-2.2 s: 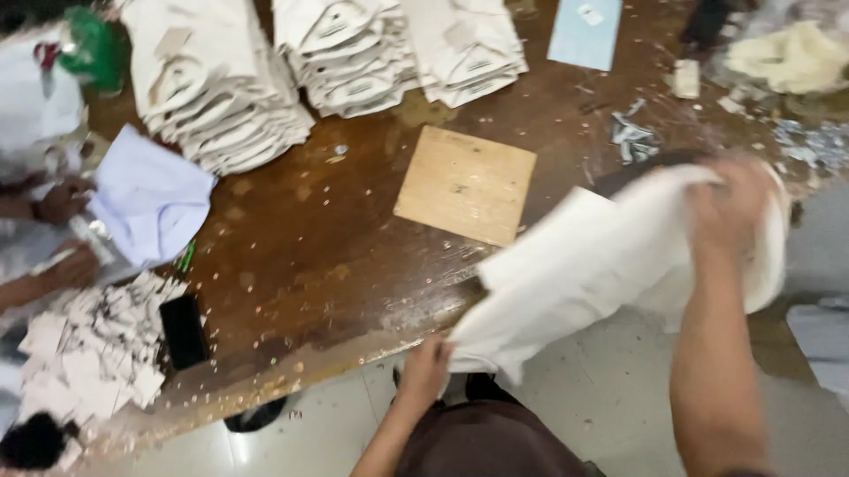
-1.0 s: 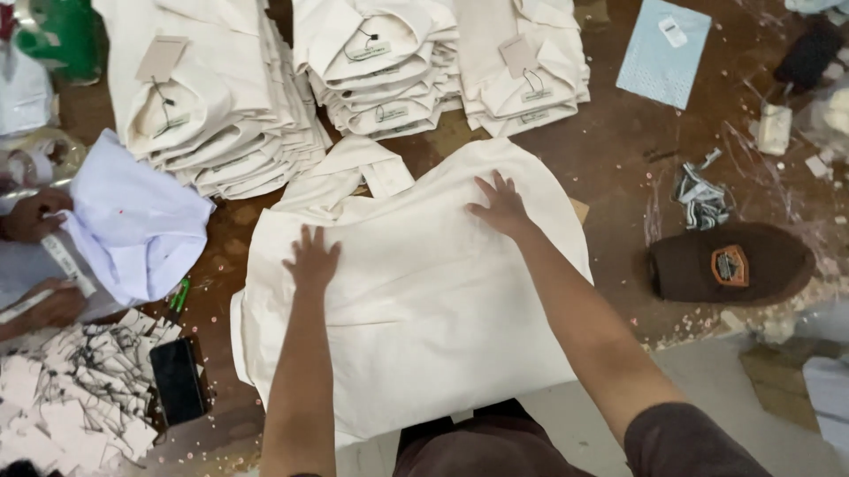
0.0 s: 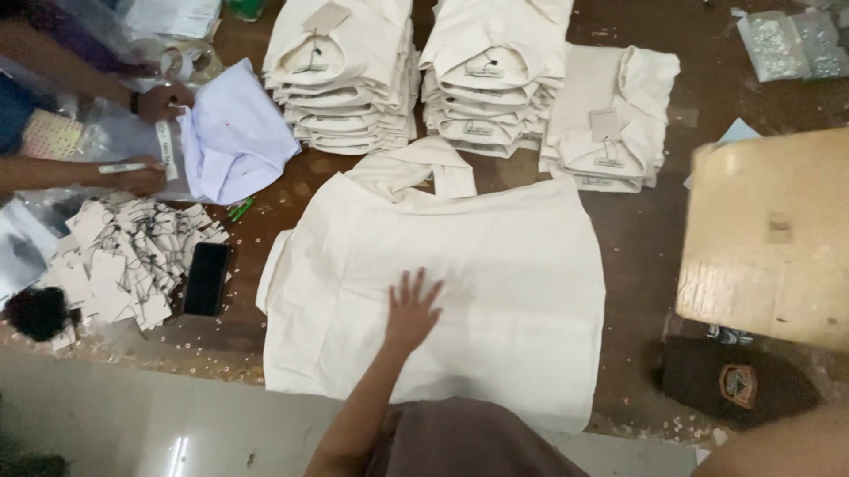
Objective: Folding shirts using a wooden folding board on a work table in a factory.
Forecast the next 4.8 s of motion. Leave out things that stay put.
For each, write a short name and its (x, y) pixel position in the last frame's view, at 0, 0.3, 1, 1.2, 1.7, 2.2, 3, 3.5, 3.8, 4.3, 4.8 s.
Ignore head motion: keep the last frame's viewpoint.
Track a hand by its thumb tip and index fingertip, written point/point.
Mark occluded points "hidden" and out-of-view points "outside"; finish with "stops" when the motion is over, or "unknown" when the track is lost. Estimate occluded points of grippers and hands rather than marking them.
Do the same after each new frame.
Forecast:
cream long-sleeved shirt: (438, 291) (420, 307) (464, 282) (440, 295) (440, 295) (449, 303) (462, 310) (453, 288) (435, 280) (458, 267) (477, 251)
wooden folding board: (776, 236) (519, 295) (393, 310) (325, 298) (333, 289) (314, 277) stops
left hand: (440, 314)/(443, 285) (335, 308)/(320, 281) (271, 318)/(276, 309) (252, 332)/(243, 323) (261, 330)/(254, 329) (303, 404)/(281, 400) (298, 331)/(287, 305) (282, 372)/(254, 354) (325, 363)/(322, 354) (356, 318)/(358, 298) (362, 183)/(348, 170)
right hand: (769, 321)/(792, 315) (579, 327)/(587, 325) (451, 282)/(453, 271) (369, 260)/(370, 248) (448, 390)/(460, 373) (512, 420)/(495, 410) (576, 381)/(586, 382) (558, 386)/(580, 382) (339, 411)/(352, 364) (512, 307)/(489, 298) (546, 190)/(537, 173)

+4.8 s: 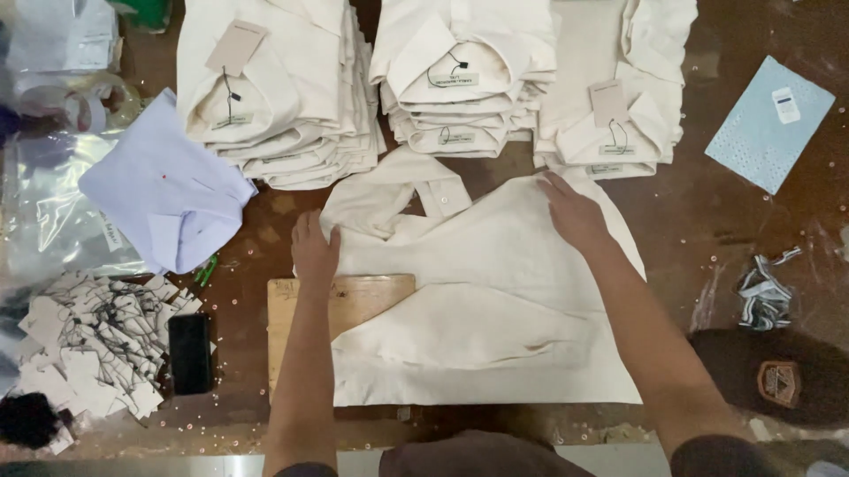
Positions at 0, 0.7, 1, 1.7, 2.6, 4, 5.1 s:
cream long-sleeved shirt: (484, 291) (467, 342) (456, 355) (459, 387) (476, 365) (457, 359) (344, 363)
left hand: (339, 233)/(319, 220) (333, 388)/(322, 369) (332, 382)/(324, 369) (345, 425)/(350, 434) (403, 403)/(397, 373) (544, 411)/(554, 417) (309, 412)/(301, 424)
right hand: (555, 211)/(542, 190) (594, 371)/(588, 360) (403, 271)/(420, 255) outside/(365, 458) (432, 357)/(437, 327) (607, 337)/(585, 330) (317, 310)/(318, 291)

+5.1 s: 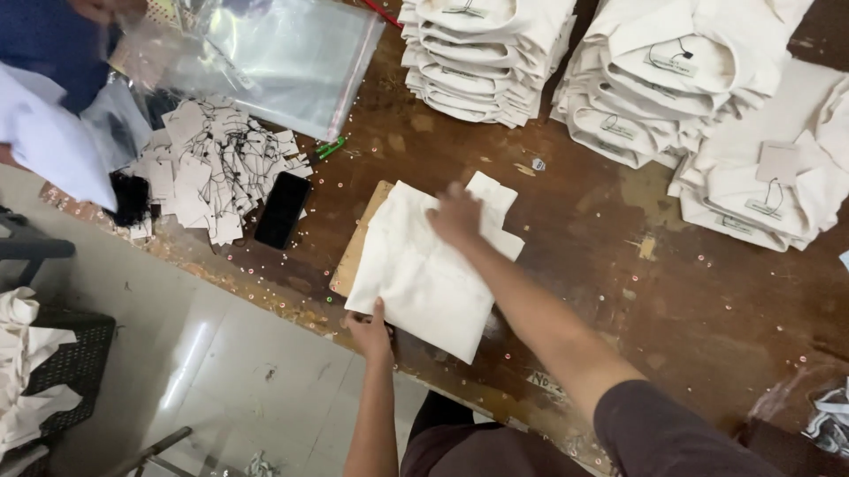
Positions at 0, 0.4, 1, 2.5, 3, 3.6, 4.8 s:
cream long-sleeved shirt: (431, 272) (485, 288) (524, 305) (510, 285) (483, 236) (395, 164) (482, 301)
wooden folding board: (358, 241) (518, 332) hidden (713, 307) stops
left hand: (379, 299)/(361, 308) (428, 365)/(422, 351) (501, 385)/(483, 374) (425, 313)/(421, 314) (304, 154)/(301, 134) (290, 138)/(282, 125) (474, 345)/(484, 335)
right hand: (431, 213)/(437, 198) (555, 247)/(542, 225) (599, 364)/(599, 358) (507, 363)/(493, 323) (457, 302)/(459, 257) (378, 217)/(369, 189) (488, 360)/(482, 314)

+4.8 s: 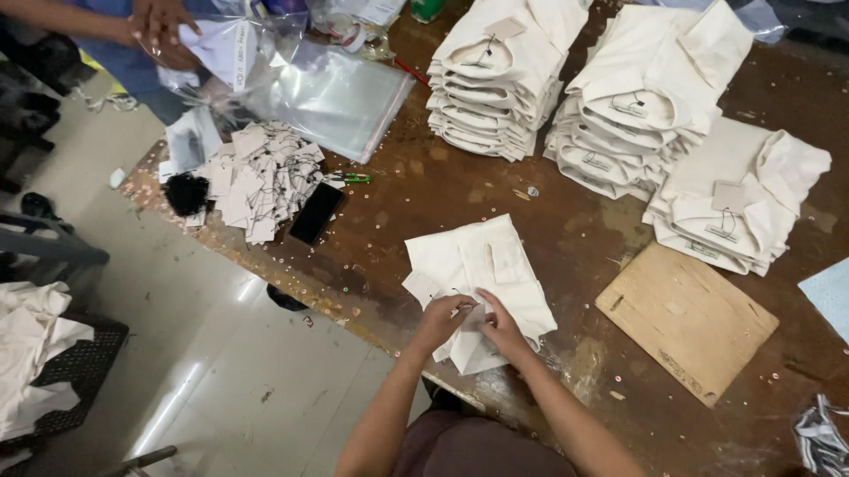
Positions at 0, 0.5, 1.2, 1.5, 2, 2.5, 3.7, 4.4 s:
cream long-sleeved shirt: (480, 281) (480, 281) (480, 281) (481, 292) (480, 292) (489, 300) (494, 303) (493, 305)
pale pink hang tag with black string: (472, 315) (472, 313) (496, 341) (530, 366) (594, 412) (586, 409) hidden (536, 395)
left hand: (468, 311)/(477, 301) (419, 281)/(426, 273) (489, 321)/(491, 319) (481, 338)/(484, 335) (494, 361)/(495, 349) (529, 363)/(528, 361) (529, 370)/(533, 343) (526, 367)/(533, 347)
right hand: (480, 327)/(476, 290) (473, 312)/(471, 304) (493, 323)/(492, 318) (554, 344)/(548, 345) (530, 383)/(527, 373) (530, 367)/(526, 372) (540, 381)/(538, 376) (533, 370)/(531, 364)

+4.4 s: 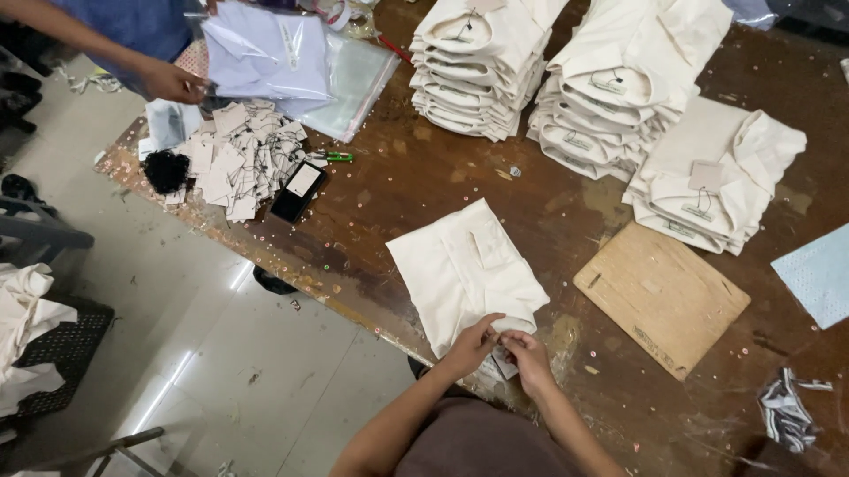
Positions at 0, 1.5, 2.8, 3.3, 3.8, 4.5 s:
cream long-sleeved shirt: (467, 276) (465, 273) (466, 275) (466, 274) (460, 275) (477, 235)
pale pink hang tag with black string: (505, 362) (497, 363) (498, 361) (494, 357) (470, 297) (470, 297)
left hand: (495, 334)/(503, 315) (497, 332)/(505, 313) (497, 333)/(504, 312) (507, 332)/(511, 318) (478, 351)/(474, 322) (446, 297)/(454, 274)
right hand: (503, 339)/(502, 333) (501, 335)/(500, 330) (502, 337)/(500, 332) (490, 362)/(502, 357) (504, 298)/(499, 276) (494, 288)/(499, 273)

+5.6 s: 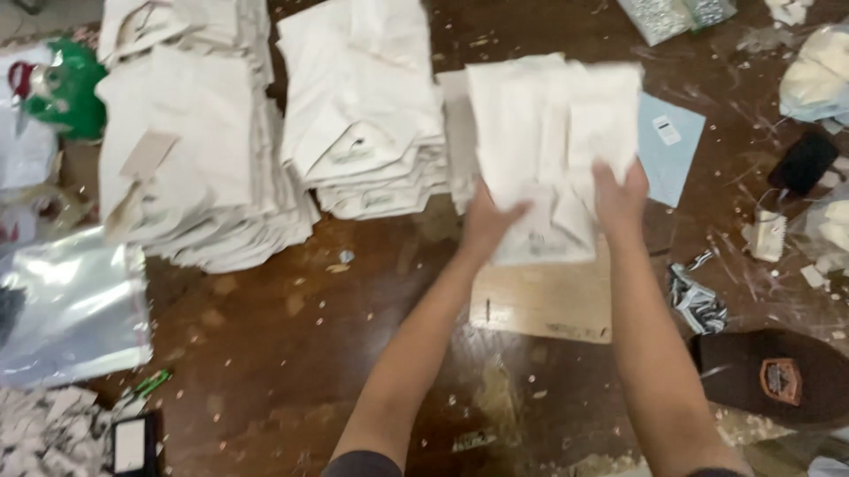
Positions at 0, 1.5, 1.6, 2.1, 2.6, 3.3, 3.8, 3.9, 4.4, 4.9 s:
cream long-sleeved shirt: (553, 152) hidden hidden hidden hidden (518, 148) stops
cream long-sleeved shirt: hidden outside outside outside outside outside outside outside (352, 426) (382, 395)
left hand: (532, 201)/(484, 176) outside outside outside outside outside outside outside outside (288, 371)/(277, 346)
right hand: (591, 161)/(622, 150) outside outside outside outside outside outside (552, 354)/(541, 339) (342, 392)/(339, 364) (458, 320)/(474, 295)

